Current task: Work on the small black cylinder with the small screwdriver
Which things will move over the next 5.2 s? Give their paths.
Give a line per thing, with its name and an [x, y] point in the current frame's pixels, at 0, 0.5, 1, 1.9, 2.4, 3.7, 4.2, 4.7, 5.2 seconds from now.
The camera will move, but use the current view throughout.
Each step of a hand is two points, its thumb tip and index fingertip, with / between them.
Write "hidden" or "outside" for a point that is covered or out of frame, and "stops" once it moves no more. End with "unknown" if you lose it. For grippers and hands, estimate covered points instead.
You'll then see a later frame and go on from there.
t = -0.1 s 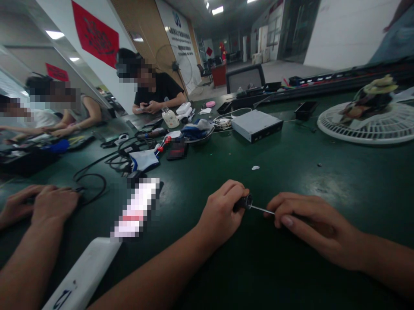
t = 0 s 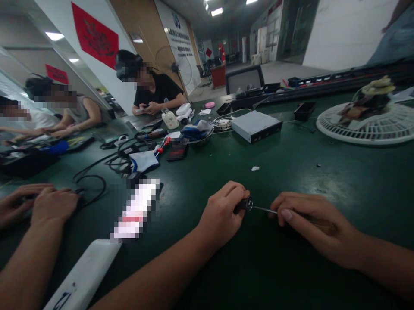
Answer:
small black cylinder with metal end: [243, 204] [243, 204] [239, 196] [249, 209] [249, 203] [258, 210] [245, 195] [248, 198] [249, 201]
small screwdriver with amber handle: [295, 217] [292, 220] [302, 202] [287, 205] [294, 198] [291, 199] [299, 210] [306, 216] [304, 214]
small round metal insert: [249, 204] [249, 204] [254, 212] [266, 214] [273, 205] [271, 204] [251, 195] [254, 198] [256, 201]
left hand: [245, 203]/[249, 200] [244, 203]/[250, 201] [238, 200]/[245, 191] [258, 215]/[257, 201] [261, 213]/[256, 193] [263, 217]/[262, 201] [248, 202]/[249, 189] [250, 205]/[253, 193] [249, 206]/[252, 196]
right hand: [282, 216]/[281, 231] [281, 222]/[277, 232] [289, 204]/[280, 213] [274, 221]/[275, 215] [278, 209]/[285, 206] [277, 209]/[274, 202] [294, 208]/[274, 209] [295, 211]/[278, 218] [292, 209]/[278, 217]

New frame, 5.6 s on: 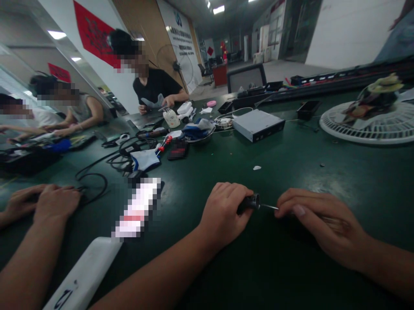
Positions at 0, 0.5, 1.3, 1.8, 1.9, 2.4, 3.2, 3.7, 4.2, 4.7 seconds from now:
small black cylinder with metal end: [250, 201] [249, 203] [248, 205] [249, 205] [248, 205] [248, 203] [250, 205] [249, 206] [243, 196] [244, 199]
small screwdriver with amber handle: [305, 216] [303, 216] [303, 217] [302, 216] [301, 216] [301, 216] [301, 216] [301, 219] [308, 196] [288, 206]
left hand: [250, 207]/[252, 198] [249, 207]/[251, 201] [248, 207]/[251, 202] [247, 208]/[251, 202] [247, 207]/[251, 202] [246, 208]/[250, 202] [247, 207]/[252, 204] [247, 207]/[252, 203] [240, 202]/[245, 194] [244, 203]/[247, 195]
right hand: [291, 210]/[279, 220] [289, 210]/[279, 220] [288, 211]/[278, 221] [287, 211]/[277, 220] [288, 211]/[275, 218] [288, 212]/[275, 218] [287, 210]/[279, 221] [286, 216]/[276, 224] [289, 194]/[283, 201] [276, 214]/[275, 213]

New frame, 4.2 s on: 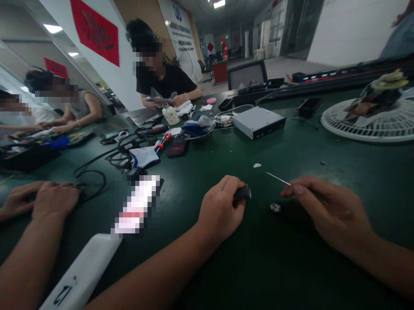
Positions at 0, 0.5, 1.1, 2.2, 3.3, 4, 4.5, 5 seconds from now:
small black cylinder with metal end: [243, 194] [243, 197] [246, 198] [246, 198] [248, 198] [261, 217] [263, 219] [258, 206]
small screwdriver with amber handle: [309, 194] [288, 203] [297, 203] [294, 191] [292, 194] [289, 194] [295, 190] [295, 191]
small round metal insert: [276, 208] [269, 205] hidden [271, 202] [260, 202] [265, 202] [269, 202] [269, 200]
left hand: [240, 199]/[245, 191] [244, 201]/[247, 192] [247, 203]/[250, 193] [247, 202]/[249, 192] [248, 205]/[251, 192] [261, 225]/[267, 212] [261, 225]/[270, 214] [258, 214]/[261, 201]
right hand: [289, 191]/[283, 198] [276, 211]/[275, 210] [273, 207]/[284, 212] [276, 208]/[287, 203] [276, 211]/[289, 207] [276, 209]/[286, 207] [277, 205]/[289, 201] [275, 203]/[290, 203]

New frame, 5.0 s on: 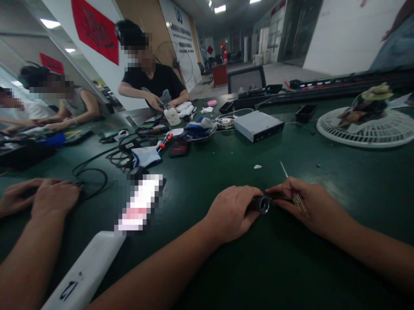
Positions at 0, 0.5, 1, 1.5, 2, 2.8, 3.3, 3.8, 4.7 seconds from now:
small black cylinder with metal end: [260, 204] [252, 197] [251, 198] [255, 203] [252, 202] [254, 204] [237, 190] stops
small screwdriver with amber handle: [294, 190] [287, 188] [286, 186] [285, 186] [287, 193] [289, 186] [284, 195] [285, 198] [283, 199]
small round metal insert: [270, 198] [264, 200] [260, 198] hidden hidden hidden [243, 190] [244, 192] [246, 192]
left hand: [259, 212]/[262, 199] [251, 203]/[253, 193] [257, 207]/[255, 195] [255, 209]/[262, 200] [259, 210]/[259, 198] [258, 211]/[263, 200] [240, 194]/[240, 185] [242, 194]/[242, 186] [242, 196]/[244, 187]
right hand: [276, 202]/[289, 201] [271, 204]/[283, 199] [265, 200]/[285, 200] [263, 201]/[282, 195] [267, 204]/[284, 204] [265, 203]/[283, 199] [299, 180]/[270, 196] [282, 186]/[267, 201] [279, 190]/[263, 200]

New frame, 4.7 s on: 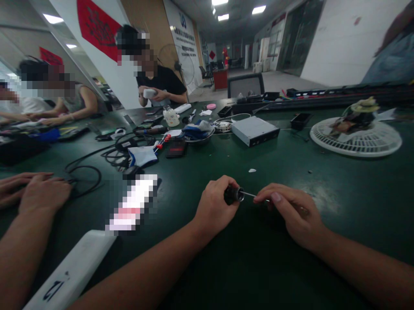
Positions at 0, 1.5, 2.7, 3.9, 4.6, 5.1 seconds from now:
small black cylinder with metal end: [234, 195] [236, 196] [229, 180] [239, 196] [240, 200] [240, 200]
small screwdriver with amber handle: [274, 202] [276, 202] [262, 198] [270, 193] [279, 190] [280, 197]
left hand: [236, 199]/[238, 190] [236, 200]/[241, 192] [235, 185]/[233, 173] [233, 199]/[239, 192] [240, 194]/[235, 190] [241, 194]/[235, 187]
right hand: [270, 194]/[255, 203] [268, 190]/[257, 206] [253, 212]/[254, 205] [259, 205]/[262, 201] [260, 200]/[270, 200] [259, 208]/[271, 209]

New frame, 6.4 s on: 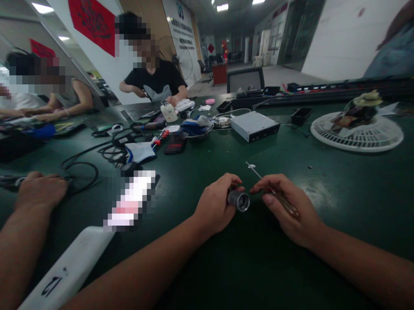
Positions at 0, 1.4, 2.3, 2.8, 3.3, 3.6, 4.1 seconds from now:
small black cylinder with metal end: [239, 200] [236, 198] [236, 198] [228, 184] [228, 181] [229, 181] [235, 184]
small screwdriver with amber handle: [272, 189] [278, 210] [279, 210] [285, 192] [267, 188] [263, 189] [272, 183]
left hand: [238, 194]/[241, 186] [229, 196]/[241, 194] [229, 195]/[239, 195] [224, 189]/[232, 179] [232, 187]/[232, 179] [242, 186]/[235, 180] [246, 191]/[239, 185]
right hand: [263, 199]/[257, 188] [295, 209]/[262, 217] [282, 201]/[260, 215] [287, 187]/[266, 198] [255, 191]/[249, 192] [253, 202]/[252, 195] [261, 192]/[260, 189]

